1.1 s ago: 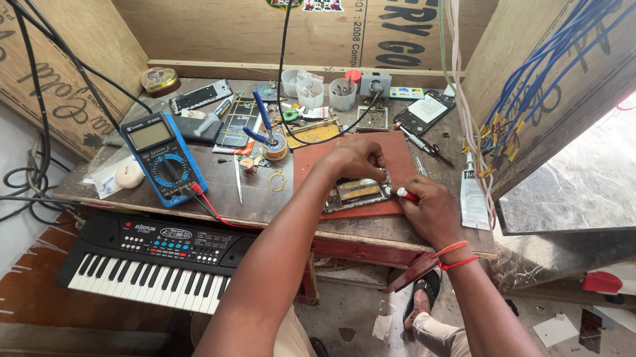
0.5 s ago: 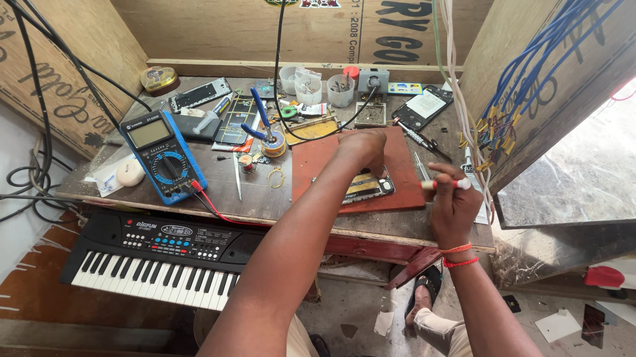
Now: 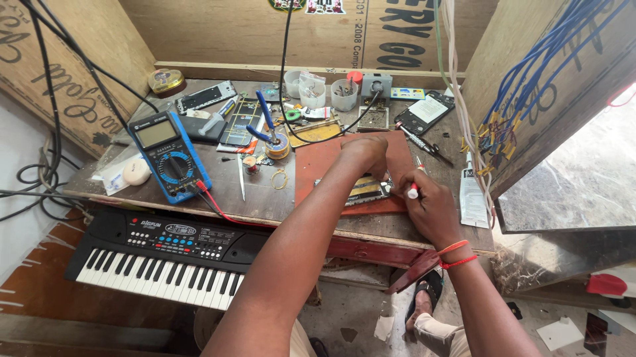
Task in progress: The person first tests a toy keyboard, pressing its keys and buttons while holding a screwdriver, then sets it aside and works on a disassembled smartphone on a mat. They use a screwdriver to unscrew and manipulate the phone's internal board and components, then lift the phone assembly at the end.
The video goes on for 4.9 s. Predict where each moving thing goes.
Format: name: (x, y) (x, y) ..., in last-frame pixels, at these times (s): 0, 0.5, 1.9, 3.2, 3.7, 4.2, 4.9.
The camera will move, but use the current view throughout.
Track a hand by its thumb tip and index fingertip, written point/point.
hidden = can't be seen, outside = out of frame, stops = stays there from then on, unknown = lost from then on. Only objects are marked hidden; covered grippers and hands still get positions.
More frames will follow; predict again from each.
left hand: (382, 180)/(375, 155) (376, 201)/(368, 176) (390, 209)/(384, 181) (376, 215)/(381, 194) (377, 216)/(377, 195) (375, 207)/(373, 184) (374, 214)/(371, 188)
right hand: (408, 184)/(405, 183) (403, 183)/(402, 181) (413, 177)/(406, 171) (408, 187)/(407, 184) (407, 187)/(406, 181) (407, 185)/(407, 179) (397, 198)/(396, 191)

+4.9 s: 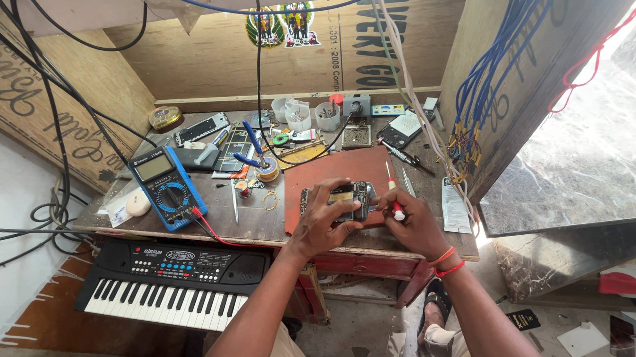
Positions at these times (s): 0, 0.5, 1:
red and white screwdriver: (395, 197) (397, 198) (411, 195)
disassembled smartphone: (336, 203) (336, 205) (374, 286)
left hand: (363, 230)/(358, 205) (364, 236)/(359, 212) (384, 341)/(383, 296)
right hand: (386, 213)/(384, 206) (387, 212)/(388, 208) (392, 199)/(392, 194)

